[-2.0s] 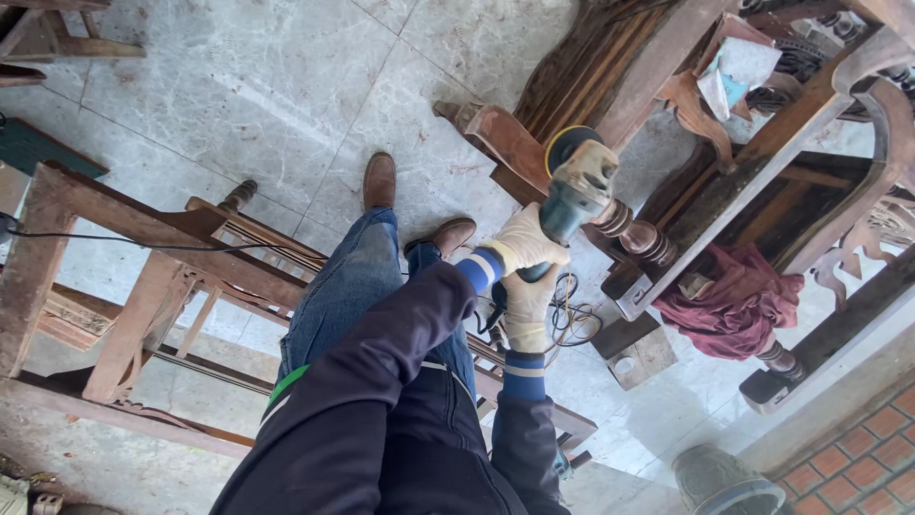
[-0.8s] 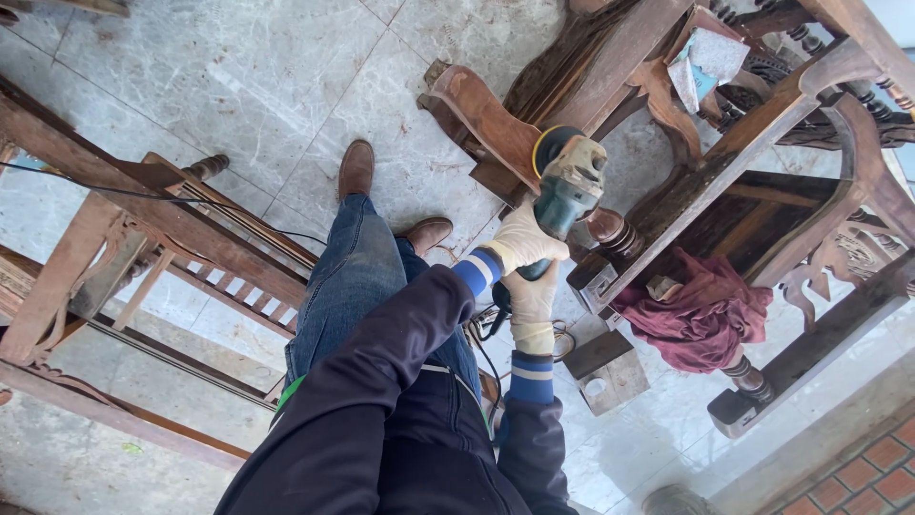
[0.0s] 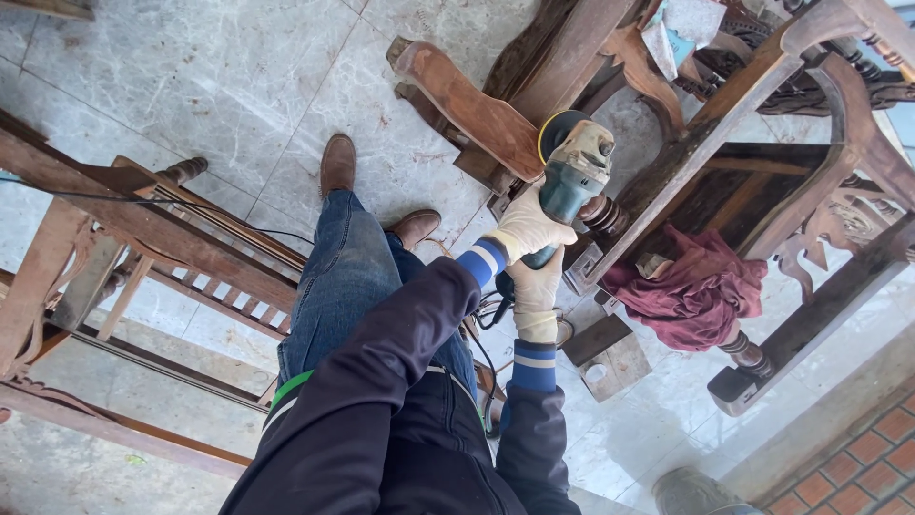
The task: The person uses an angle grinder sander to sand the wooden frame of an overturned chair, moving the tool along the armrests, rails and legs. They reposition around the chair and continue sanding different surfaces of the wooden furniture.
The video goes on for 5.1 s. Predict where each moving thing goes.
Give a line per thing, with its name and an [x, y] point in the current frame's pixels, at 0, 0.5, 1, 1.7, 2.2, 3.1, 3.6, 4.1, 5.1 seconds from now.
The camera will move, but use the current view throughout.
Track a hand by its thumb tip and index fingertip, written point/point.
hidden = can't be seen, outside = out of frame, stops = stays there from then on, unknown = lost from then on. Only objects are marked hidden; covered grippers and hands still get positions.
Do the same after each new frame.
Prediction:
teal angle grinder with yellow sanding disc: [568, 185] [498, 178] [554, 214] [473, 179] [503, 179] [485, 164] [490, 149] [508, 168] [477, 144]
left hand: [573, 234]/[558, 192] [515, 234]/[495, 206] [555, 267]/[536, 233] [482, 234]/[467, 206] [505, 234]/[492, 201] [494, 219]/[479, 192] [499, 203]/[486, 179] [509, 222]/[501, 192] [484, 198]/[480, 176]
right hand: [504, 250]/[543, 226] [450, 261]/[490, 226] [487, 280]/[531, 255] [419, 253]/[465, 228] [437, 247]/[483, 224] [425, 239]/[468, 211] [432, 223]/[476, 197] [438, 232]/[488, 209] [420, 218]/[465, 198]

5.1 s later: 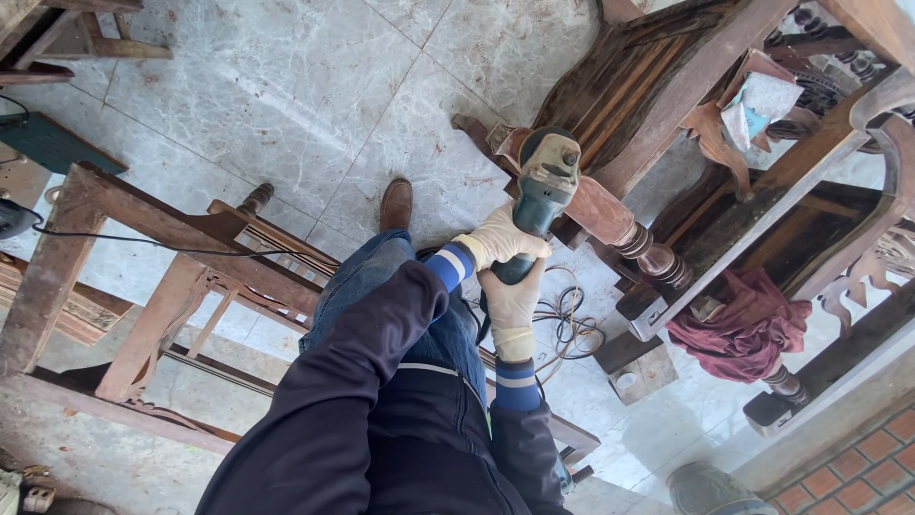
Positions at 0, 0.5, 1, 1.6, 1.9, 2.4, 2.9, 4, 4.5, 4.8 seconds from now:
teal angle grinder with yellow sanding disc: [542, 195] [537, 193] [578, 216] [608, 239] [621, 254] [560, 203] [555, 198] [618, 243] [557, 202] [611, 241]
left hand: [547, 250]/[540, 222] [549, 246]/[536, 219] [577, 271]/[562, 232] [608, 293]/[584, 250] [615, 307]/[606, 261] [573, 257]/[549, 225] [571, 256]/[551, 220] [614, 294]/[602, 249] [568, 258]/[544, 224] [609, 296]/[598, 248]
right hand: [481, 264]/[524, 245] [483, 264]/[529, 239] [508, 276]/[551, 258] [540, 299]/[579, 278] [544, 306]/[586, 286] [505, 284]/[543, 252] [502, 282]/[542, 249] [542, 295]/[588, 275] [497, 282]/[541, 246] [535, 296]/[581, 277]

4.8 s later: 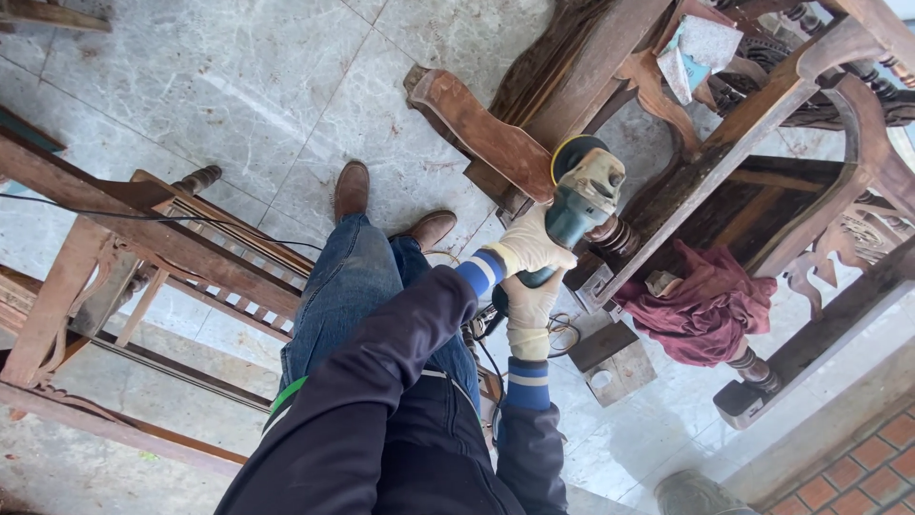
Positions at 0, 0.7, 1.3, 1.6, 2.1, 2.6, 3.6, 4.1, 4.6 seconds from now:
teal angle grinder with yellow sanding disc: [575, 206] [503, 177] [543, 219] [503, 216] [530, 250] [498, 198] [490, 193] [555, 235] [512, 214]
left hand: [573, 260]/[564, 215] [516, 231]/[501, 201] [542, 275]/[530, 236] [511, 272]/[495, 237] [522, 300]/[510, 263] [505, 248]/[489, 219] [503, 230]/[492, 207] [560, 274]/[553, 243] [525, 250]/[512, 224]
right hand: [502, 267]/[550, 247] [449, 255]/[488, 223] [473, 281]/[516, 260] [445, 286]/[484, 259] [458, 299]/[495, 286] [438, 263]/[480, 239] [437, 266]/[489, 235] [489, 289]/[528, 269] [458, 279]/[497, 253]

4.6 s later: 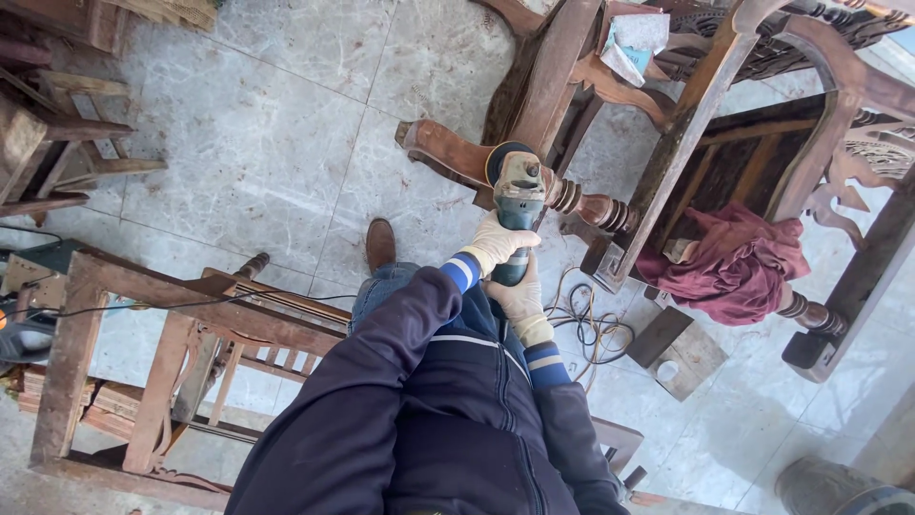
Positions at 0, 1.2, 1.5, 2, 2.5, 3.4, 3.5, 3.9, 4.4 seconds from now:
teal angle grinder with yellow sanding disc: [516, 207] [552, 211] [550, 191] [569, 195] [516, 182] [550, 207] [543, 207] [504, 200] [460, 193]
left hand: [537, 237]/[520, 218] [570, 245]/[555, 228] [571, 222]/[559, 208] [593, 225]/[578, 207] [546, 208]/[531, 196] [570, 242]/[555, 222] [563, 241]/[547, 222] [524, 232]/[513, 213] [480, 222]/[477, 211]
right hand: [481, 280]/[513, 248] [508, 281]/[543, 252] [510, 268]/[544, 234] [531, 272]/[565, 239] [495, 265]/[526, 221] [506, 279]/[537, 252] [500, 281]/[531, 253] [470, 275]/[514, 238] [450, 272]/[494, 223]

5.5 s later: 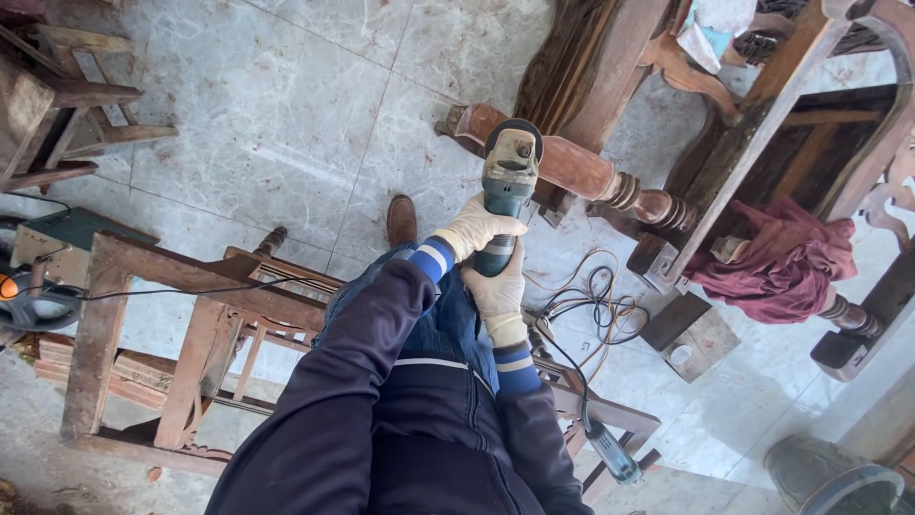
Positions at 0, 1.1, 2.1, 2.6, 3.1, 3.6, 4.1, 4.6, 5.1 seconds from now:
teal angle grinder with yellow sanding disc: [506, 192] [505, 168] [509, 156] [509, 147] [509, 148] [515, 145] [538, 167] [496, 155] [495, 157]
left hand: [523, 227]/[517, 204] [521, 203]/[521, 184] [525, 197]/[524, 178] [528, 187]/[526, 170] [525, 186]/[520, 172] [531, 180]/[528, 171] [552, 204]/[550, 192] [514, 185]/[513, 167] [513, 193]/[516, 177]
right hand: [465, 265]/[518, 234] [458, 243]/[512, 210] [458, 232]/[501, 203] [456, 225]/[507, 194] [453, 220]/[507, 191] [459, 220]/[517, 191] [476, 237]/[526, 210] [454, 234]/[514, 196] [451, 240]/[512, 203]

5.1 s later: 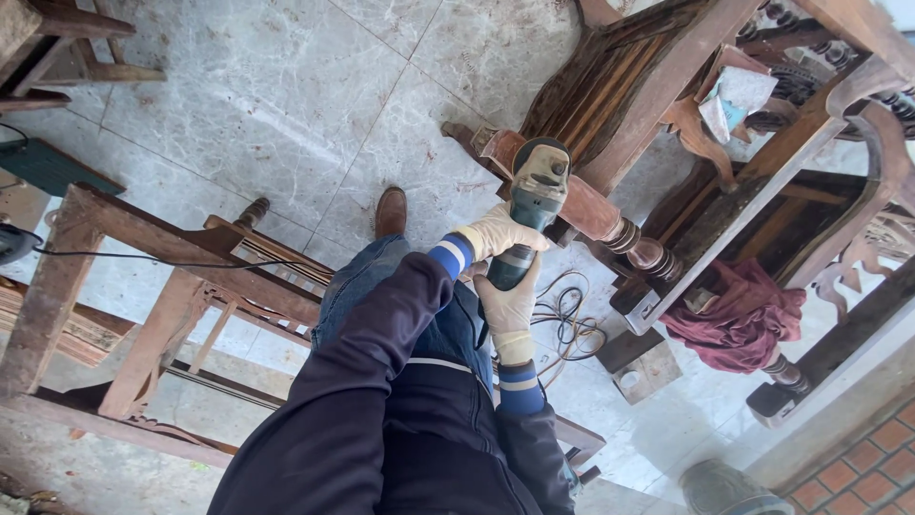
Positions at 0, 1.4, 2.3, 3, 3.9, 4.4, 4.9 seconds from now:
teal angle grinder with yellow sanding disc: [533, 205] [528, 204] [547, 224] [559, 230] [523, 210] [604, 247] [557, 219]
left hand: [547, 245]/[548, 226] [542, 246]/[539, 226] [555, 268]/[548, 240] [558, 272]/[557, 247] [533, 254]/[534, 235] [608, 287]/[598, 253] [570, 260]/[561, 235]
right hand: [477, 275]/[538, 248] [475, 274]/[531, 246] [484, 285]/[529, 265] [488, 283]/[532, 266] [469, 276]/[524, 248] [533, 296]/[571, 279] [503, 291]/[543, 259]

